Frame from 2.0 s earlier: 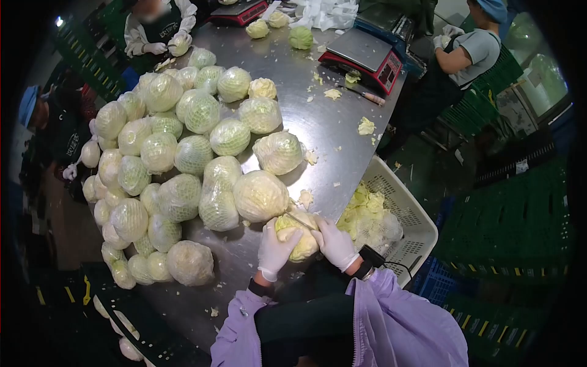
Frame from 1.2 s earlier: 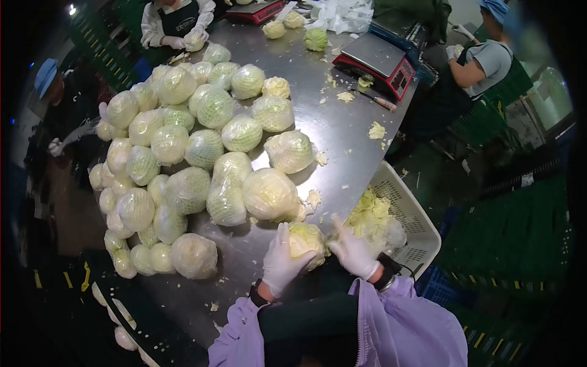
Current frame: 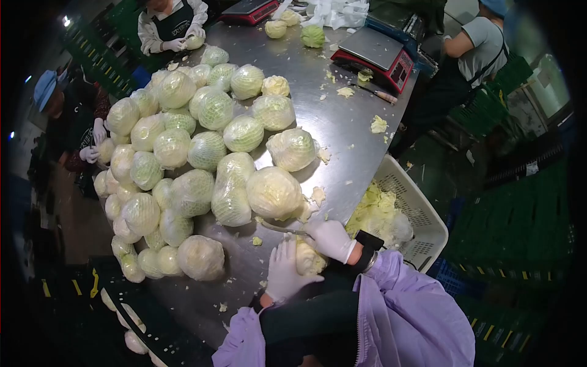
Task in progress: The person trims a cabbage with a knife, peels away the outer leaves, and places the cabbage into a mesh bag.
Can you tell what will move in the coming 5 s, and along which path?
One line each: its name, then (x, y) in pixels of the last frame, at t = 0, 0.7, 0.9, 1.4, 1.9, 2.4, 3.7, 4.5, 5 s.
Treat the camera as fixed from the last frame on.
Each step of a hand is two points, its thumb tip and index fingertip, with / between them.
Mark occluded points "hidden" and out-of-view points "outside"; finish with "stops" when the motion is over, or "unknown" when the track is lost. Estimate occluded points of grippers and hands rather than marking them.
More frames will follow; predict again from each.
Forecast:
pale trimmed cabbage: (307, 256) (294, 250) (292, 247) (270, 251) (305, 241) (307, 230) (297, 244) (315, 235) (317, 239)
curved knife: (292, 231) (305, 247) (299, 249) (330, 223) (333, 221) (322, 226) (350, 218) (326, 216) (328, 223)
loose cabbage leaves: hidden hidden hidden (323, 224) (378, 208) (378, 208) (378, 208) hidden hidden
loose cabbage leaves: hidden hidden hidden hidden hidden hidden (337, 227) (342, 249) (342, 249)
left hand: (321, 276)/(292, 237) (307, 268)/(283, 234) (308, 264)/(285, 234) (256, 257)/(260, 235) (290, 255)/(303, 256) (314, 235)/(286, 212) (289, 259)/(275, 235) (315, 245)/(304, 221) (330, 259)/(311, 220)
right hand: (305, 239)/(303, 229) (310, 257)/(305, 235) (311, 255)/(304, 234) (324, 229)/(330, 216) (332, 239)/(326, 226) (328, 236)/(332, 213) (342, 228)/(343, 221) (330, 226)/(331, 212) (328, 242)/(329, 221)

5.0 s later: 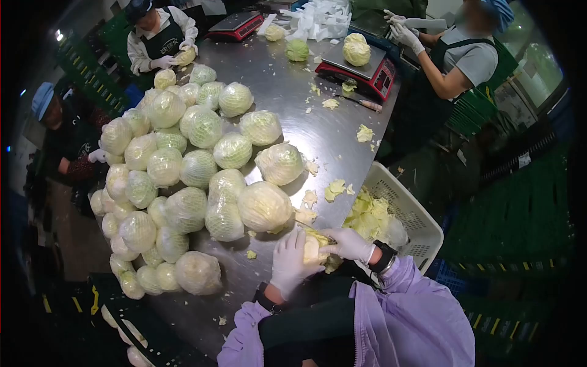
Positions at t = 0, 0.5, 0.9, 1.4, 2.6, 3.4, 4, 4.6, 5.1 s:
pale trimmed cabbage: (310, 250) (308, 250) (288, 257) (287, 258) (276, 251) (332, 90) stops
curved knife: (318, 233) (336, 226) hidden hidden (336, 222) (335, 164) (300, 214) (276, 231) (315, 243)
large pale cabbage: (265, 207) (265, 207) (265, 207) (265, 207) (265, 207) (265, 207) (266, 223) (271, 279) (284, 268)
plastic wrap with foam net: (265, 207) (265, 207) (265, 207) (265, 207) (265, 207) (265, 207) (266, 223) (271, 279) (284, 268)
left hand: (322, 268)/(301, 231) (314, 272)/(307, 234) (287, 281)/(281, 244) (294, 285)/(273, 246) (269, 259)/(267, 238) (256, 244)/(248, 234) (258, 246)/(257, 232) (263, 280)/(247, 258) (286, 285)/(258, 255)
right hand: (320, 251)/(319, 231) (339, 242)/(334, 233) (320, 246)/(320, 225) (301, 261)/(302, 236) (333, 237)/(329, 224) (329, 156)/(327, 151) (290, 233)/(289, 207) (276, 240)/(268, 226) (310, 256)/(303, 242)

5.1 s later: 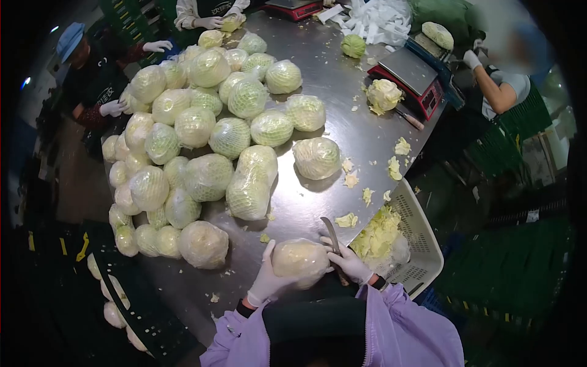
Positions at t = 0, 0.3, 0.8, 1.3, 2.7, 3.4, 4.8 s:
curved knife: (335, 243) (321, 246) (313, 260) (322, 270) (292, 231) (306, 258) (308, 247)
large pale cabbage: (300, 261) (290, 263) (295, 256) (294, 255) (292, 262) (285, 276) (292, 274)
plastic wrap with foam net: (300, 261) (291, 263) (296, 256) (295, 255) (294, 263) (287, 277) (300, 281)
left hand: (299, 279)/(276, 242) (298, 284)/(271, 248) (307, 274)/(281, 242) (305, 272)/(279, 239) (292, 284)/(279, 245) (290, 285)/(271, 261) (274, 261)/(278, 255)
right hand: (328, 255)/(323, 239) (315, 260)/(312, 240) (321, 274)/(324, 268) (325, 274)/(328, 270) (307, 239)/(304, 234) (298, 271)/(301, 261) (305, 271)/(310, 270)

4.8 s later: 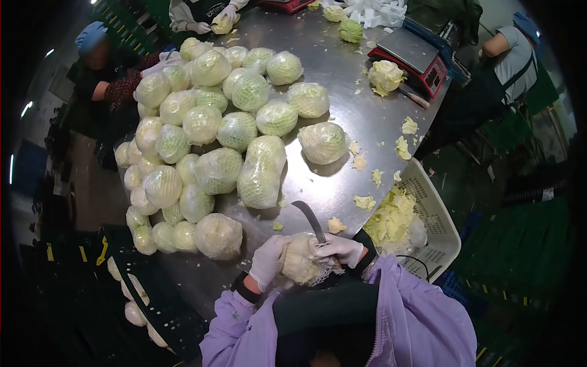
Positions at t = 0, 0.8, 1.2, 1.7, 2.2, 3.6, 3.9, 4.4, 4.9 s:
curved knife: (316, 229) (329, 223) (332, 209) (370, 193) (382, 240) (321, 223) (311, 238) (314, 229) (331, 205)
large pale cabbage: (304, 259) (315, 249) (319, 254) (333, 247) (339, 240) (304, 244) (305, 235) (305, 231) (304, 240)
plastic wrap with foam net: (310, 263) (312, 257) (307, 245) (330, 231) (379, 223) (372, 225) (372, 225) (372, 225) hidden
left hand: (286, 246)/(289, 240) (295, 238)/(295, 239) (289, 230)/(293, 235) (305, 215)/(308, 206) (332, 247)/(328, 218) (306, 254)/(280, 225) (308, 242)/(283, 221) (312, 236)/(286, 217) (305, 244)/(282, 218)
right hand: (314, 254)/(320, 252) (332, 231)/(336, 223) (324, 218)/(327, 219) (349, 224)/(343, 207) (369, 247)/(371, 231) (328, 236)/(327, 223) (319, 246)/(324, 220) (322, 239)/(324, 213) (336, 212)/(334, 208)

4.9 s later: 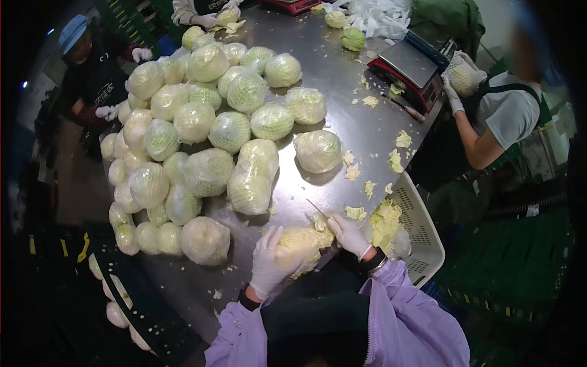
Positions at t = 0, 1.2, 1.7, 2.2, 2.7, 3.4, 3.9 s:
curved knife: (324, 215) (297, 231) (313, 227) (345, 208) (295, 240) (291, 224) (292, 229)
large pale cabbage: (296, 250) (297, 246) (307, 249) (301, 252) (284, 251) (285, 260) (287, 261)
cabbage stem piece: (322, 229) (323, 199) stops
left hand: (297, 254)/(275, 227) (307, 253)/(280, 224) (312, 259)/(294, 226) (293, 267)/(296, 233) (291, 262)/(269, 232) (287, 285)/(268, 251) (294, 282)/(274, 249)
right hand: (328, 222)/(327, 218) (307, 241)/(306, 222) (308, 247)/(311, 223) (341, 221)/(336, 216) (299, 254)/(300, 231) (298, 238)/(298, 231) (299, 238)/(295, 228)

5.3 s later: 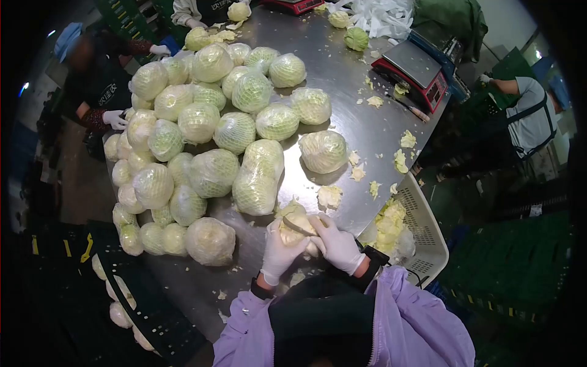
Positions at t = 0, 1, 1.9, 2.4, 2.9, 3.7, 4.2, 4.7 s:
curved knife: (304, 231) (314, 240) (313, 231) (308, 239) (302, 241) (291, 243) (366, 208) (333, 190)
large pale cabbage: (297, 231) (308, 237) (308, 238) (303, 247) (291, 260) (283, 257) (269, 247) (293, 256)
left hand: (308, 242)/(282, 218) (309, 249)/(286, 226) (314, 250)/(291, 226) (310, 261)/(287, 230) (297, 277)/(271, 245) (286, 273)/(267, 242) (255, 243)/(263, 230) (260, 242)/(292, 236)
right hand: (313, 240)/(313, 217) (324, 247)/(330, 216) (317, 238)/(322, 217) (311, 241)/(312, 226) (296, 261)/(303, 236) (295, 254)/(298, 230) (363, 219)/(370, 203) (325, 196)/(324, 186)

